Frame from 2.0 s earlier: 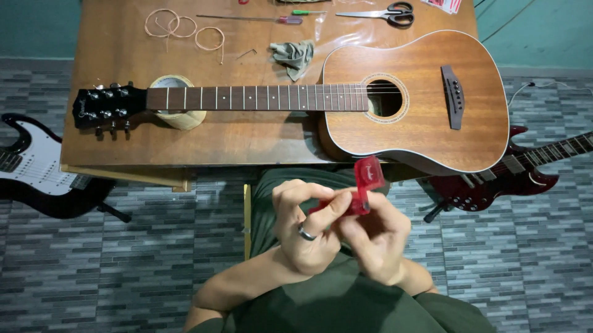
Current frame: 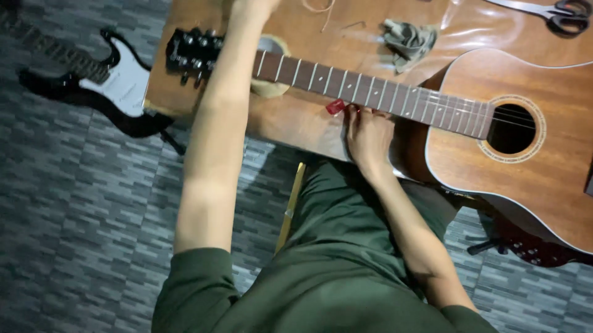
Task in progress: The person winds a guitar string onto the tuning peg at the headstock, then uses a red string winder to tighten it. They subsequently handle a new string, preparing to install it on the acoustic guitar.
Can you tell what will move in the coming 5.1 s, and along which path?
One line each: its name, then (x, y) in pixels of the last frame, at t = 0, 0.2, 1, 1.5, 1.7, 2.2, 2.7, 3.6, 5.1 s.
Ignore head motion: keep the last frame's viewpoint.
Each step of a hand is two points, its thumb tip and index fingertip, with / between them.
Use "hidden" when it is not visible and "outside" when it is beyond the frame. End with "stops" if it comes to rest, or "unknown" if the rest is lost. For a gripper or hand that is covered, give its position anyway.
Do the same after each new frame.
red string winder: (339, 107) (344, 110) (359, 113) stops
coiled bronze guitar string: hidden hidden (427, 29) (423, 16) (374, 38) (366, 52) (368, 57) stops
bronze guitar string: outside outside outside outside outside outside outside (428, 240) (426, 226)
right hand: (353, 110)/(358, 112) (356, 111)/(362, 120) (429, 95)/(421, 66) (448, 19)/(434, 40) (394, 26)/(393, 42) (381, 35)/(397, 44) (443, 73)/(446, 61) (456, 235)/(449, 222) (446, 211)/(441, 222)

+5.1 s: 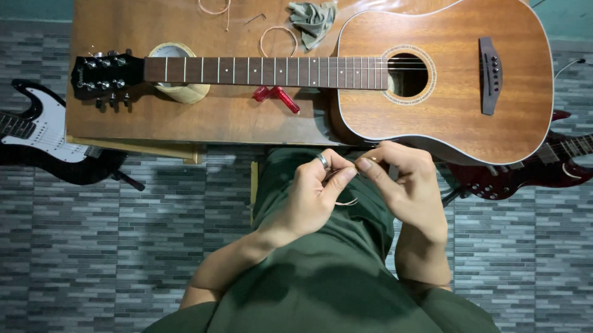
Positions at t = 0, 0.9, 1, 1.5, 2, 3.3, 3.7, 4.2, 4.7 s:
bronze guitar string: (350, 180) (332, 148) (332, 148) (326, 149) (337, 158) (309, 144) (324, 151) (327, 151) (336, 150)
left hand: (349, 169)/(354, 171) (311, 136)/(320, 134) (313, 137)/(323, 135) (309, 137)/(319, 135) (334, 156)/(338, 154) (276, 125)/(286, 154) (306, 146)/(303, 173) (302, 135)/(298, 165) (308, 136)/(334, 126)
right hand: (358, 159)/(358, 171) (376, 149)/(365, 150) (367, 140)/(361, 137) (348, 151)/(348, 140) (348, 167)/(336, 164) (358, 159)/(362, 145) (319, 158)/(319, 153) (331, 163)/(325, 143) (369, 136)/(355, 135)

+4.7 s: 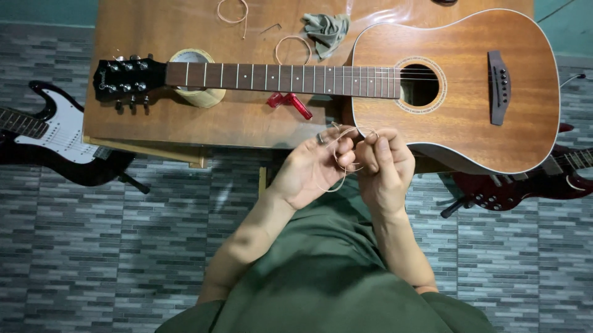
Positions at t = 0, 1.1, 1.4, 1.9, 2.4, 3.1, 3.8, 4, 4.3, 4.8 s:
bronze guitar string: (350, 153) (334, 158) (333, 162) (322, 157) (309, 151) (335, 149) (379, 171) (372, 164) (373, 160) (368, 155)
left hand: (324, 139)/(349, 130) (339, 142)/(345, 173) (347, 168)/(335, 173) (294, 131)/(302, 146) (277, 125)/(272, 156) (297, 144)/(321, 154) (362, 180)/(366, 175) (345, 165)/(349, 164) (343, 161)/(348, 163) (338, 156)/(343, 161)
right hand: (383, 140)/(369, 139) (365, 163)/(355, 163) (352, 164)/(349, 159) (432, 141)/(428, 133) (448, 206)/(431, 204) (542, 199)/(523, 195) (406, 146)/(396, 134) (393, 169)/(386, 149) (381, 179)/(389, 167) (389, 170)/(396, 159)

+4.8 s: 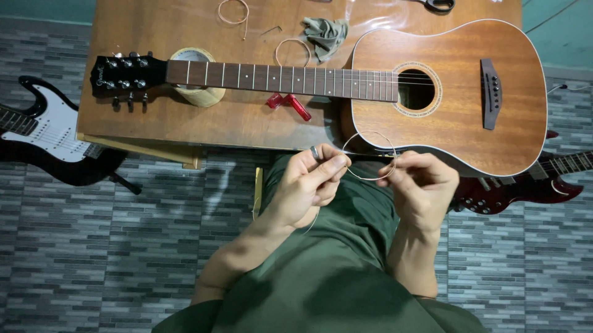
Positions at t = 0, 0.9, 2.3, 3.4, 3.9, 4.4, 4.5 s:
bronze guitar string: (369, 156) (375, 160) (370, 161) (361, 156) (354, 161) stops
left hand: (340, 156)/(345, 161) (356, 164)/(359, 174) (355, 156)/(360, 168) (348, 150)/(362, 146) (343, 148)/(358, 139) (325, 138)/(334, 131) (309, 132)/(319, 127)
right hand: (389, 171)/(396, 161) (400, 149)/(404, 149) (395, 165)/(391, 165) (372, 161)/(377, 149) (365, 163)/(364, 163) (376, 161)/(377, 148) (393, 155)/(399, 139)

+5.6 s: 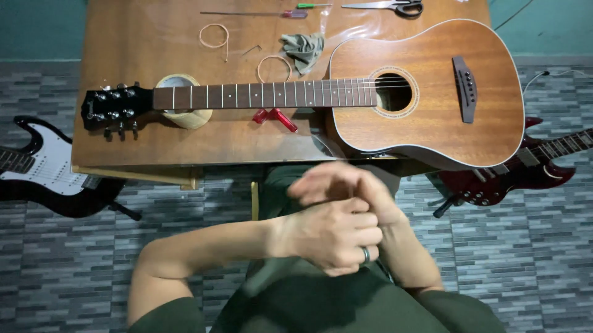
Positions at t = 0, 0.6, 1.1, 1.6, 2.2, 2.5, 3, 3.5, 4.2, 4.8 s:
bronze guitar string: hidden (321, 177) (324, 167) (308, 118) (298, 130) (293, 115) (272, 72) (264, 80) (267, 88) (272, 91)
left hand: (365, 250)/(359, 249) (195, 148)/(204, 176) (191, 182)/(213, 190) (149, 139)/(153, 134) (156, 127)/(159, 124) (180, 113)/(186, 110) (185, 89)/(191, 95) (190, 94)/(195, 97) (181, 94)/(187, 98) (180, 95)/(185, 100)
right hand: (367, 179)/(310, 175) (442, 126)/(443, 106) (448, 145)/(438, 142) (499, 81)/(496, 79) (474, 91)/(470, 86) (470, 92)/(478, 100) (417, 27)/(412, 20) (272, 27)/(267, 26) (297, 153)/(301, 152) (363, 5)/(361, 8)

